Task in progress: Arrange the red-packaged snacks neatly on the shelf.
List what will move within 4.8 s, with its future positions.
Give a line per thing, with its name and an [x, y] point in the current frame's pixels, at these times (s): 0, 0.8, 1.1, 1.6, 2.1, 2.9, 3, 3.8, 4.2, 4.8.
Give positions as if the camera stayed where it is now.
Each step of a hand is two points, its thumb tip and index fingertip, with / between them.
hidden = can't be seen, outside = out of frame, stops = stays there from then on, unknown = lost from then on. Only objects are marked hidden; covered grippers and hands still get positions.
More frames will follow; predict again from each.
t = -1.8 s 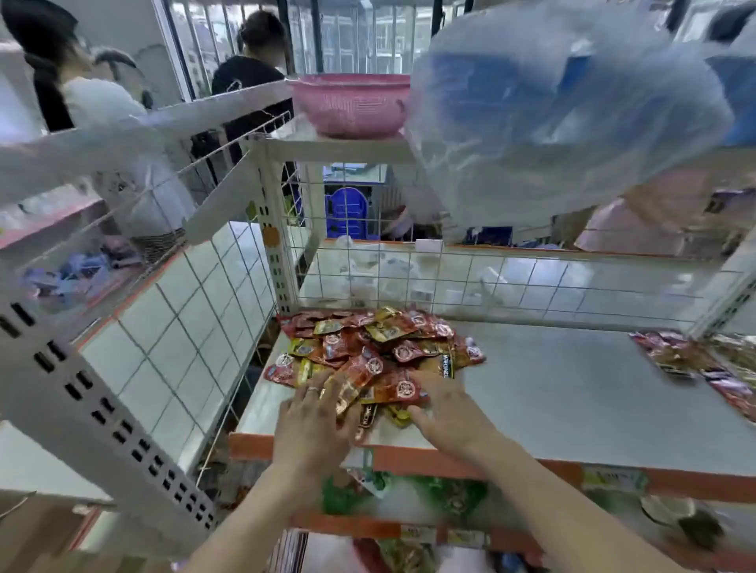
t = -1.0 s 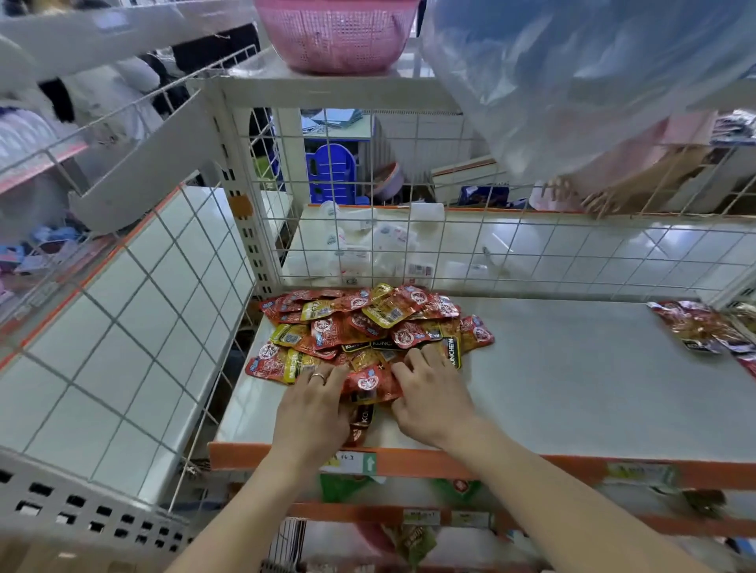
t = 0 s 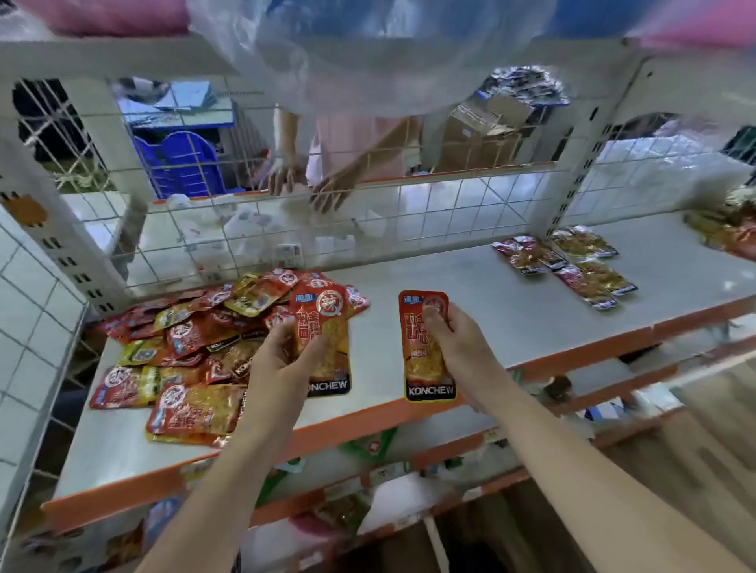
red KONCHEW snack packet: [324, 339] [528, 324] [507, 311] [496, 286] [499, 276] [496, 272] stops
red KONCHEW snack packet: [425, 345] [580, 308] [561, 305] [555, 298] [553, 300] [548, 300] [548, 299] [548, 297] [548, 299] [561, 295]
left hand: [324, 333]/[321, 320] [528, 319]/[523, 313] [505, 306]/[499, 298] [496, 280]/[488, 276] [501, 270]/[487, 270] [514, 288]/[498, 273] [512, 285]/[498, 270] [516, 279]/[497, 266] [574, 314]/[554, 301] [594, 304]/[559, 289]
right hand: [424, 306]/[412, 313] [587, 298]/[587, 289] [569, 294]/[565, 288] [562, 287]/[559, 284] [563, 287]/[557, 260] [565, 315]/[547, 292] [564, 312]/[545, 289] [564, 307]/[546, 284] [597, 299]/[578, 279] [606, 297]/[589, 279]

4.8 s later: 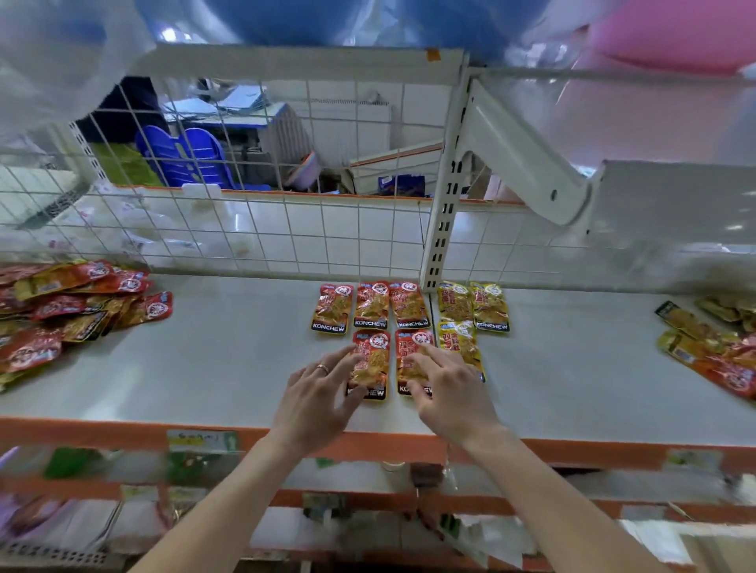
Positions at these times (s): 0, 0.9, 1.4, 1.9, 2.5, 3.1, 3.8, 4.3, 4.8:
left hand: [365, 384]/[362, 355] [538, 572]/[494, 452] outside/[718, 476] outside outside outside outside outside outside
right hand: [407, 381]/[408, 352] [613, 531]/[613, 451] outside outside outside outside outside outside outside

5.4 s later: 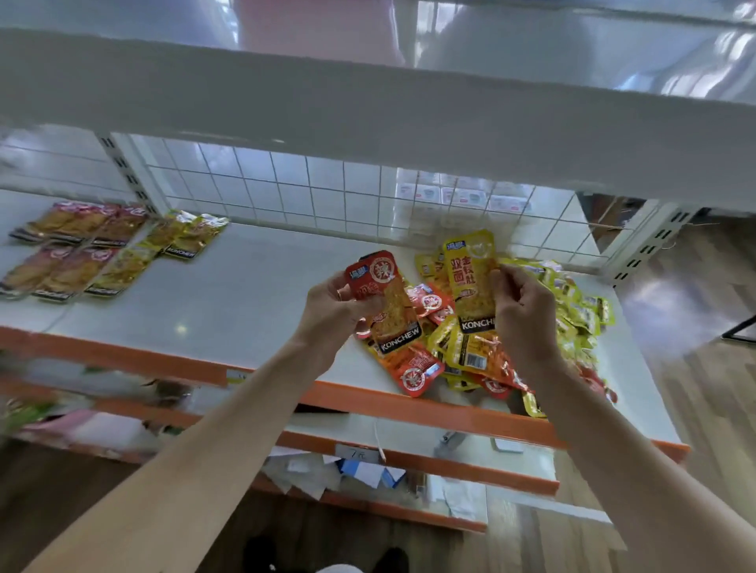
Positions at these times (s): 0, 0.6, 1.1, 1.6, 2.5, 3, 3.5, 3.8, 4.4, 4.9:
red KONCHEW snack packet: [385, 302] [97, 326] outside outside outside outside outside outside stops
yellow KONCHEW snack packet: [474, 281] [189, 307] [48, 342] [84, 312] [147, 291] [157, 286] [147, 281] [152, 281] [153, 293] [153, 293]
left hand: [386, 305]/[379, 277] [92, 311]/[93, 297] outside outside outside outside [1, 269]/[14, 252] [112, 291]/[130, 258] [141, 257]/[162, 239] [134, 256]/[152, 233]
right hand: [491, 272]/[481, 268] [191, 299]/[198, 295] [51, 331]/[58, 319] [84, 301]/[103, 288] [145, 281]/[165, 265] [153, 285]/[169, 272] [124, 288]/[154, 269] [134, 290]/[154, 272] [163, 246]/[179, 229] [164, 255]/[182, 240]

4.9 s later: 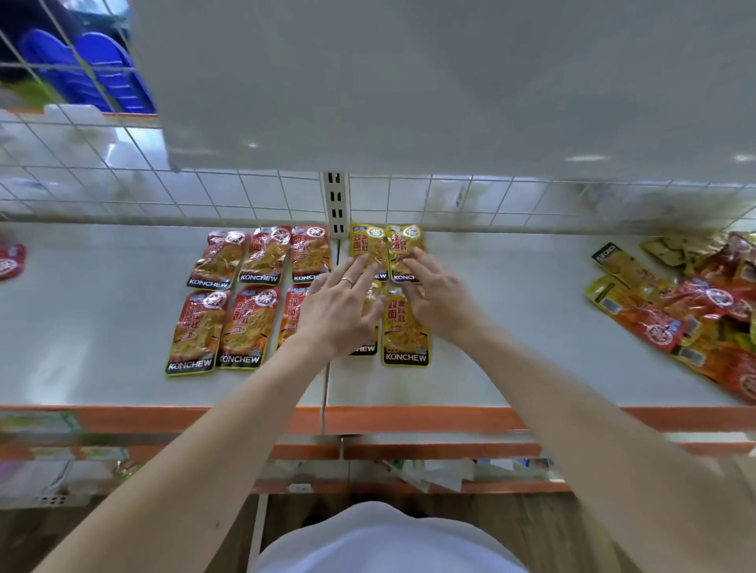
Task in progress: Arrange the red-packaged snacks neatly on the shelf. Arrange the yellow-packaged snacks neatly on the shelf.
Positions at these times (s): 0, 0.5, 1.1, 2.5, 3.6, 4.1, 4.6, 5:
yellow KONCHEW snack packet: [405, 330] [410, 321] [411, 322] [424, 324] stops
left hand: [382, 293]/[377, 260] [376, 342]/[372, 309] [367, 337]/[361, 303] [167, 355]/[189, 319] outside outside outside outside
right hand: [401, 285]/[403, 262] [414, 336]/[407, 299] [417, 334]/[413, 300] [277, 360]/[277, 324] outside outside outside outside

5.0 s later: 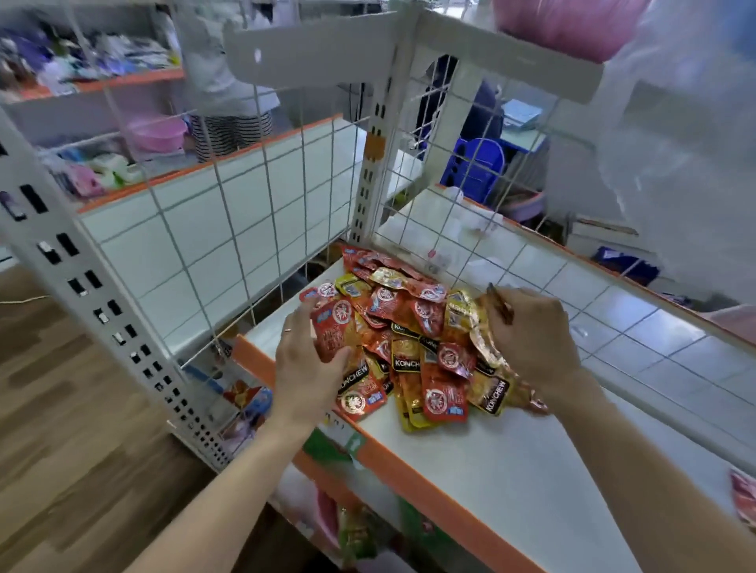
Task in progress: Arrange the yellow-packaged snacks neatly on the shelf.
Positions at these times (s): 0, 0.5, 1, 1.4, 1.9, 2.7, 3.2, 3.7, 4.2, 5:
red KONCHEW snack packet: [337, 334] [431, 344] [615, 457] outside outside [681, 469] [684, 472] [691, 470] [701, 459] [744, 491]
red KONCHEW snack packet: [501, 305] [541, 362] [733, 531] outside outside outside [739, 500] [746, 497] outside outside
left hand: [355, 345]/[323, 292] [439, 351]/[431, 323] [621, 459]/[616, 427] outside outside [679, 459]/[657, 449] [673, 486]/[669, 444] [677, 486]/[672, 451] [733, 519]/[713, 477] outside
right hand: [487, 298]/[490, 305] [533, 384]/[562, 355] [713, 525]/[716, 516] outside outside [742, 502]/[745, 507] [710, 510]/[727, 477] [735, 514]/[734, 479] outside outside

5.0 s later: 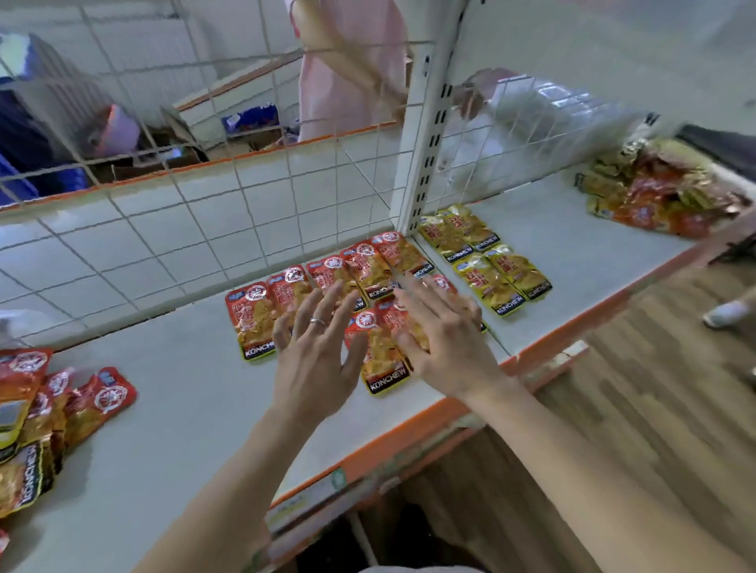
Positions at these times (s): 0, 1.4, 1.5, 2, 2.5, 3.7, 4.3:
red KONCHEW snack packet: hidden [691, 223] [691, 223] [691, 223] [691, 223] [686, 209] [663, 181]
red KONCHEW snack packet: hidden hidden hidden [750, 191] [750, 191] [734, 180] outside
left hand: [364, 330]/[355, 295] outside outside [751, 265]/[740, 238] [746, 240]/[718, 214] [717, 196]/[708, 172] [710, 177]/[710, 170]
right hand: [396, 330]/[393, 286] outside outside outside outside [737, 192]/[736, 179] outside

